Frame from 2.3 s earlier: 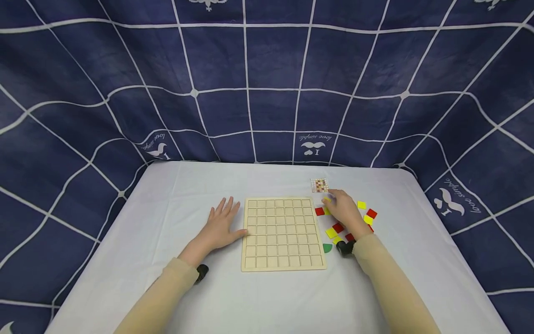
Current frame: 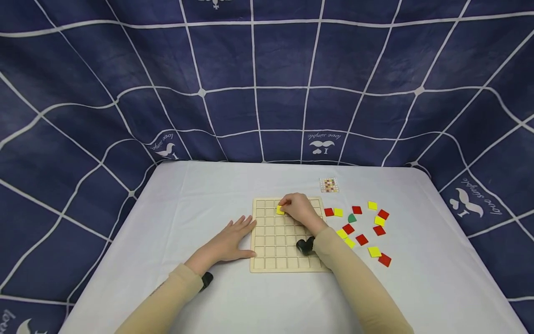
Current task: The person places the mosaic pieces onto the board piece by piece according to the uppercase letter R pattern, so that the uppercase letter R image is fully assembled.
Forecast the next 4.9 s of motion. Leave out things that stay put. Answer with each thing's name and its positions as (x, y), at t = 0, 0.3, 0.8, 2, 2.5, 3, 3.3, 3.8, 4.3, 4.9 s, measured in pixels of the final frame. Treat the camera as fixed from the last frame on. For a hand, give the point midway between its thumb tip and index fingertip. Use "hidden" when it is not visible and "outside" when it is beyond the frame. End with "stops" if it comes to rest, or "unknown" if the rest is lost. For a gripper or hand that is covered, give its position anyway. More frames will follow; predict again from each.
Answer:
red square tile: (329, 212) (329, 212) hidden (332, 214) (320, 203) (291, 209) stops
yellow square tile: (339, 212) (339, 212) (339, 212) (339, 212) (339, 212) (339, 212) (339, 212) (339, 212) (342, 218) (345, 222)
right hand: (276, 209) (275, 212) (289, 204) (328, 220) (317, 206) (288, 210) (286, 211) (287, 210) (322, 206) (338, 225)

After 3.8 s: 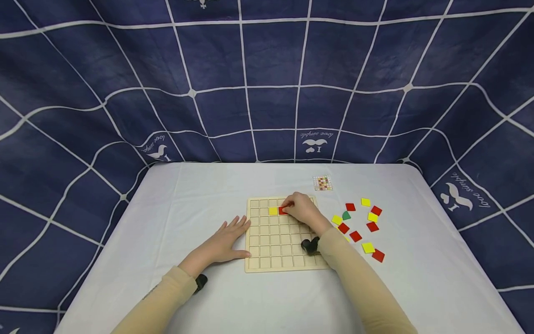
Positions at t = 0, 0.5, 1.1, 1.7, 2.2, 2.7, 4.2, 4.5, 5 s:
yellow square tile: (337, 220) (336, 220) (336, 219) (333, 217) (310, 205) (294, 207) stops
right hand: (280, 209) (315, 204) (331, 223) (329, 221) (309, 206) (291, 206) (339, 212) (345, 220) (347, 222)

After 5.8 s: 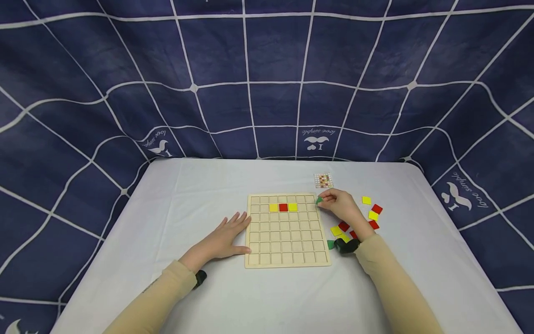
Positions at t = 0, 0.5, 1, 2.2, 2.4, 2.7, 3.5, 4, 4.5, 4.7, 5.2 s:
green quarter-circle tile: (319, 199) (301, 206) (299, 207) (297, 208) (297, 206) (298, 206) stops
right hand: (318, 203) (301, 208) (298, 208) (296, 209) (294, 210) (297, 208) (298, 209) (300, 207) (331, 195) (339, 197) (346, 205)

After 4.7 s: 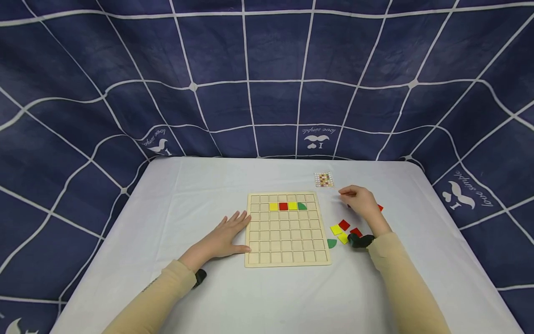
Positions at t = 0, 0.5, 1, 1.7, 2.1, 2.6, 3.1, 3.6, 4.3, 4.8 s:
red square tile: (352, 202) (352, 202) (351, 204) (318, 208) (306, 212) stops
green quarter-circle tile: (331, 243) (331, 243) (331, 243) (331, 243) (331, 243) (331, 243) (331, 243) (331, 242) (332, 246) (327, 223)
right hand: (339, 196) (346, 204) (348, 210) (317, 209) (304, 214) (301, 215) (316, 222) (329, 245) (332, 251) (323, 227)

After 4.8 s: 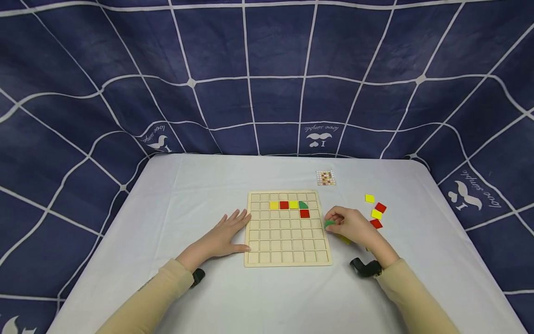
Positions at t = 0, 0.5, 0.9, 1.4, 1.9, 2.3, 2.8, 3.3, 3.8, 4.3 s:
green quarter-circle tile: (329, 224) (308, 221) stops
yellow square tile: (338, 229) (338, 229) (338, 229) (338, 229) (338, 229) (338, 229) (337, 229) (337, 229) (330, 226) (302, 217)
right hand: (325, 228) (307, 222) (303, 225) (303, 224) (304, 222) (327, 210) (334, 232) (334, 233) (328, 230) (299, 218)

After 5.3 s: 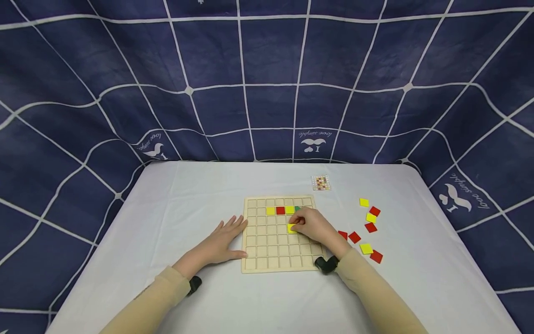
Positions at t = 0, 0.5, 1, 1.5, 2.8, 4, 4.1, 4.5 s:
red square tile: (343, 235) (343, 235) (342, 236) (342, 239) (286, 225) (282, 231) stops
right hand: (288, 228) (319, 222) (339, 240) (340, 244) (285, 227) (283, 228) (287, 225) (337, 209)

